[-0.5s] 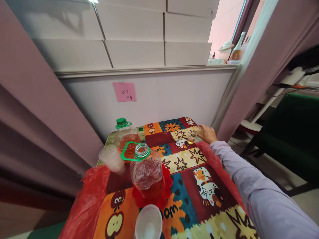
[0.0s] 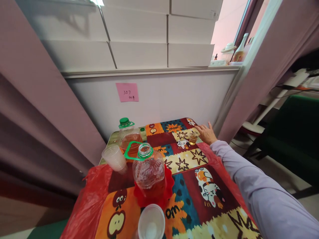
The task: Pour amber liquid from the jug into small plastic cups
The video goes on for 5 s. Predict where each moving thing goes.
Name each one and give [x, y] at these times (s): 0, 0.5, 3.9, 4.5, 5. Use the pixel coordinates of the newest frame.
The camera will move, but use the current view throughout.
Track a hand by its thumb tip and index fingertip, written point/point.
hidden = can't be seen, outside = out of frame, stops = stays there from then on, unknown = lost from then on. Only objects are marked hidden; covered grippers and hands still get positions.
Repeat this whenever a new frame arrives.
small clear plastic cup: [194, 136] [199, 137] [159, 139] stops
stack of translucent plastic cups: [152, 224] [151, 224] hidden [160, 219] [161, 219]
left hand: [138, 143]/[138, 142] [154, 222]/[147, 219] unknown
right hand: [200, 133]/[194, 128] [195, 139]/[201, 128] [155, 151]/[151, 131] [156, 149]/[148, 129] [154, 148]/[145, 128]

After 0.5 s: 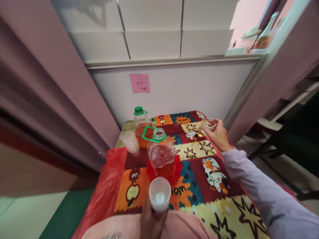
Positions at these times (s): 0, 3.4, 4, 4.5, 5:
small clear plastic cup: [207, 127] [170, 124] [170, 123] [170, 123] [168, 123]
stack of translucent plastic cups: [160, 196] hidden [167, 194] [168, 194] hidden
right hand: [203, 129]/[210, 119] [167, 134]/[163, 117] [167, 132]/[160, 114] [166, 131]/[158, 114] [167, 131]/[154, 115]

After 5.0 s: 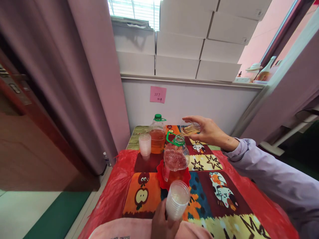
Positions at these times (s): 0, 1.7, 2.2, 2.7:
small clear plastic cup: [190, 129] [199, 183] hidden hidden
stack of translucent plastic cups: hidden [178, 199] [163, 172] [151, 152]
right hand: [190, 136]/[181, 121] [190, 196]/[195, 165] [199, 208]/[198, 180] [200, 207]/[200, 197]

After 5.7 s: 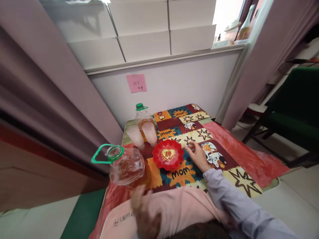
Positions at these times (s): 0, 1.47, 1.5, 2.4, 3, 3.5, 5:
pink towel with lettering: [172, 208] [180, 213] [181, 213] [185, 210] [183, 203] [188, 203] [188, 203]
right hand: [184, 147]/[186, 144] [240, 237]/[242, 217] [239, 236]/[241, 216] [276, 199]/[269, 197] [222, 175]/[218, 161] [218, 183]/[215, 165] [152, 132]/[152, 135]

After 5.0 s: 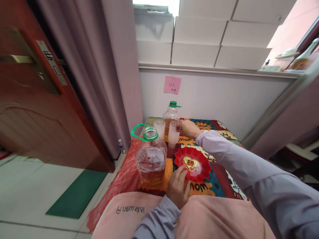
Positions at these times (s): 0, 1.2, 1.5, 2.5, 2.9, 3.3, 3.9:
small clear plastic cup: [174, 127] [194, 160] [194, 160] [197, 158] stops
left hand: [186, 181]/[189, 170] [191, 179]/[179, 160] [188, 178]/[179, 159] [192, 180]/[190, 169] [192, 182]/[192, 172] [193, 183]/[194, 171] [192, 179]/[186, 161]
right hand: [178, 130]/[177, 132] [210, 148]/[208, 144] [208, 155]/[207, 154] [195, 160]/[198, 156] [194, 160]/[197, 155] [213, 153]/[212, 152] [196, 163]/[200, 156]

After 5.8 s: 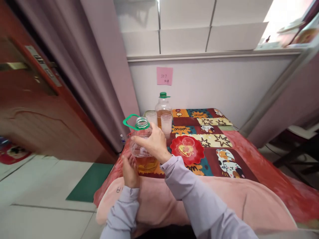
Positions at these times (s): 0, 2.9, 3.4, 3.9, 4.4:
uncapped plastic jug with green handle: [145, 147] [156, 138] [152, 141] [152, 144] [155, 144]
right hand: [130, 137]/[143, 130] [165, 136]/[166, 129] [150, 129]/[158, 125] [162, 136]/[164, 132] [220, 125]/[206, 148]

